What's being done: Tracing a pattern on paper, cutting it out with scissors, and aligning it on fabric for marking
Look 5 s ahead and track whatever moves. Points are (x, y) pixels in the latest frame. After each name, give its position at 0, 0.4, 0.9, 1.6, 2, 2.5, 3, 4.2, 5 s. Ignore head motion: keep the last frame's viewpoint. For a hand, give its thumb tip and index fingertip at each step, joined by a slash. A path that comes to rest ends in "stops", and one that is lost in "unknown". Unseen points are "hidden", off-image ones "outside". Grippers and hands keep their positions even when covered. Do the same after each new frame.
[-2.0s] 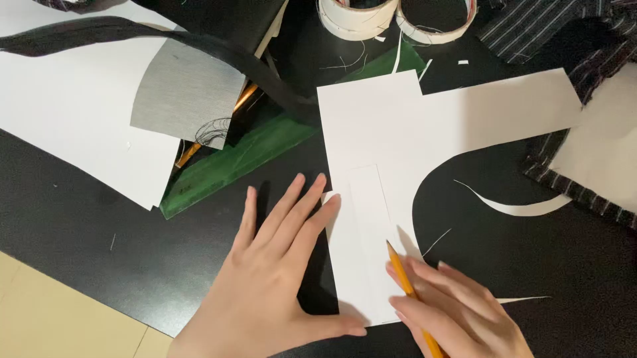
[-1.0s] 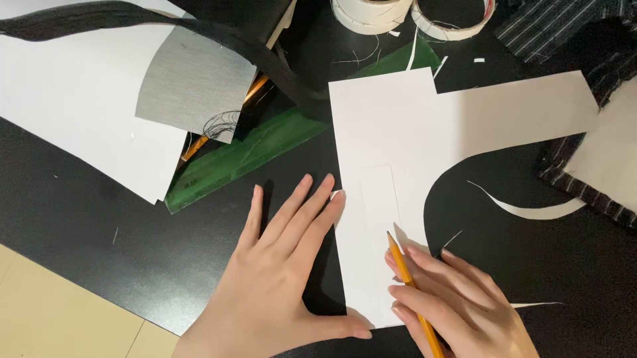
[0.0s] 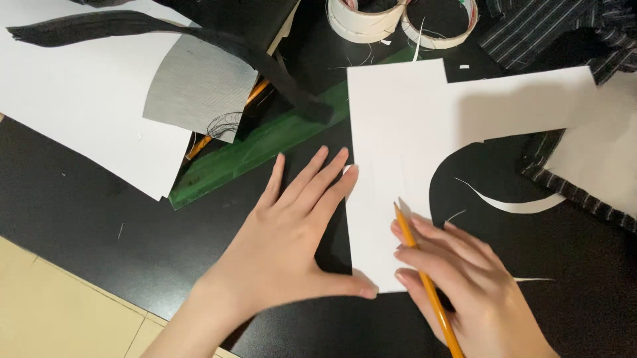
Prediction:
yellow pencil: (429, 282) (435, 268) (433, 266) (433, 266) (433, 267) (432, 267) (432, 267) (462, 272) (522, 215)
white paper sheet with U-shaped cutout: (416, 147) (424, 133) stops
rectangular white paper strip: (389, 219) (398, 199) (397, 197) (397, 197) (397, 197) (397, 197) (397, 197) (402, 198) (404, 201)
left hand: (375, 298)/(355, 170) (380, 275)/(365, 152) (379, 274)/(364, 151) (379, 274)/(364, 151) (380, 274)/(363, 150) (380, 275)/(365, 150) (380, 274)/(365, 152) (409, 261)/(399, 150) (407, 263)/(397, 156)
right hand: (397, 277)/(399, 261) (402, 262)/(401, 234) (402, 260)/(401, 232) (402, 258)/(402, 233) (402, 258)/(402, 233) (402, 260)/(401, 233) (402, 259)/(402, 234) (429, 252)/(421, 227) (459, 169)/(455, 186)

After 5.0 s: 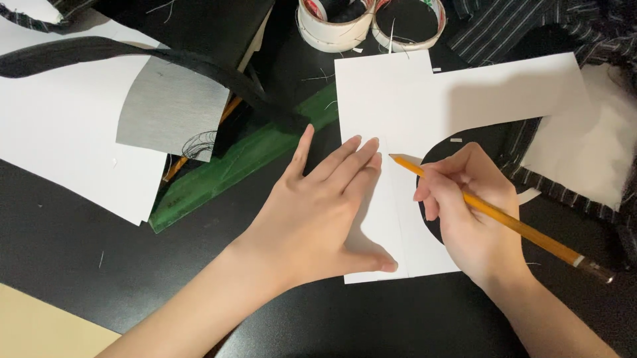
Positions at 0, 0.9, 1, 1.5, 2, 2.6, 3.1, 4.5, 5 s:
yellow pencil: (498, 216) (450, 321) (449, 326) (485, 293) (484, 310) (603, 295) outside outside hidden
white paper sheet with U-shaped cutout: (402, 139) (402, 139) (402, 139) (395, 148) (406, 158) (416, 159) (422, 165) (395, 174) (395, 174)
rectangular white paper strip: (382, 209) (382, 209) (382, 209) (365, 214) (368, 244) (306, 227) (301, 225) stops
white panel edged with pinstriped fabric: (580, 144) (580, 144) (580, 144) (580, 144) (580, 144) (580, 144) (580, 144) (538, 186) (540, 181)
left hand: (391, 271)/(373, 164) (392, 273)/(376, 159) (391, 273)/(375, 160) (364, 277)/(362, 168) (371, 298)/(388, 257) (361, 245)/(357, 191) (429, 278)/(422, 229) (479, 320)/(490, 306) (503, 306)/(506, 296)
right hand: (435, 173)/(432, 191) (455, 317)/(444, 332) (446, 330)/outside (471, 284)/(453, 281) (481, 326)/(480, 324) (590, 277)/(577, 256) outside (630, 186)/(609, 172) (624, 177)/(612, 164)

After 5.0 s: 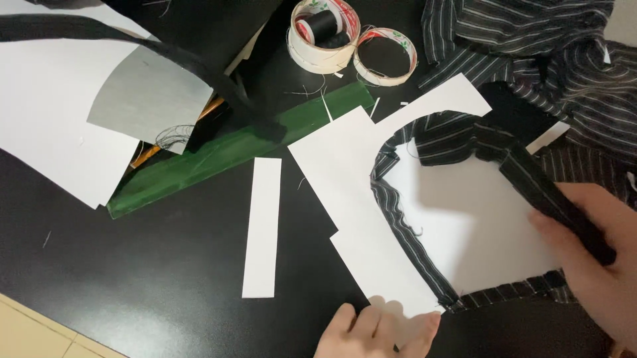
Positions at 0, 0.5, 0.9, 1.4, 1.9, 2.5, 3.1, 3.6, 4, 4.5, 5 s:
left hand: (437, 319)/(437, 306) (409, 330)/(441, 310) (412, 325)/(442, 309) (408, 315)/(426, 306) (412, 321)/(394, 254) (409, 307)/(387, 235) (411, 297)/(381, 224) (411, 294)/(377, 221) (411, 295)/(377, 221) (410, 295)/(377, 221) (411, 289)/(374, 215)
right hand: (539, 213)/(533, 202) (544, 208)/(541, 195) (542, 212)/(538, 204) (541, 210)/(535, 206) (539, 210)/(536, 202) (537, 213)/(535, 196) (538, 212)/(536, 193) (536, 214)/(538, 194) (535, 214)/(539, 190) (533, 214)/(537, 190) (535, 214)/(545, 186)

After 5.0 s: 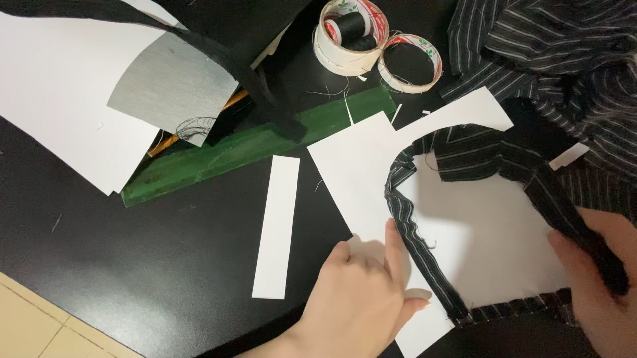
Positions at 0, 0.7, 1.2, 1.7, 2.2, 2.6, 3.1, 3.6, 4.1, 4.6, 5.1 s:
left hand: (426, 303)/(393, 225) (426, 302)/(393, 224) (426, 302)/(393, 224) (426, 303)/(394, 225) (425, 303)/(393, 225) (428, 314)/(394, 241) (426, 325)/(402, 252) (423, 323)/(403, 251) (423, 321)/(403, 252) (422, 317)/(402, 250) (362, 312)/(338, 289)
right hand: (558, 237)/(569, 209) (553, 236)/(561, 211) (554, 238)/(564, 209) (550, 235)/(554, 216) (550, 235)/(559, 212) (549, 239)/(562, 211) (557, 238)/(565, 207) (554, 240)/(571, 207) (555, 240)/(570, 205) (553, 238)/(577, 200) (554, 240)/(559, 210)

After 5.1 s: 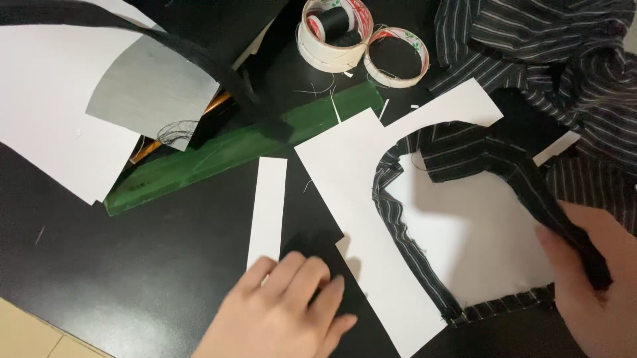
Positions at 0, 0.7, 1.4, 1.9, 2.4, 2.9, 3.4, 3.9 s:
yellow pencil: hidden hidden outside (629, 304) outside (528, 350) outside outside
white panel edged with pinstriped fabric: (480, 222) (480, 217) (469, 210) (462, 210) (445, 266) (397, 326) (360, 330) (354, 326)
left hand: (352, 312)/(327, 289) (393, 244)/(370, 128) (400, 210)/(409, 148) (405, 210)/(409, 143) (392, 273)/(374, 160) (451, 335)/(446, 284) (436, 310)/(450, 285) (444, 295)/(467, 267)

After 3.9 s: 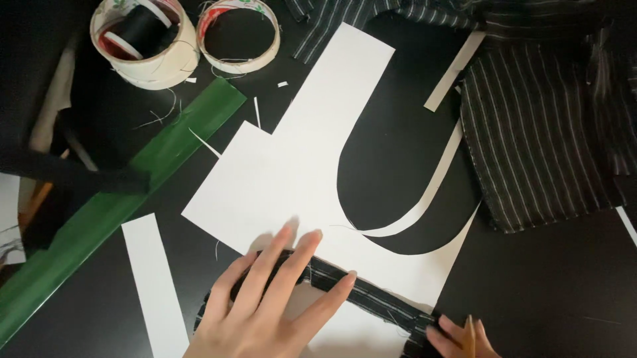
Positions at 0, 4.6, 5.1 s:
yellow pencil: (469, 343) hidden (488, 283)
white panel edged with pinstriped fabric: (323, 328) (292, 332) (342, 288)
left hand: (341, 306)/(355, 265) (371, 325)/(394, 278) (375, 340)/(379, 306)

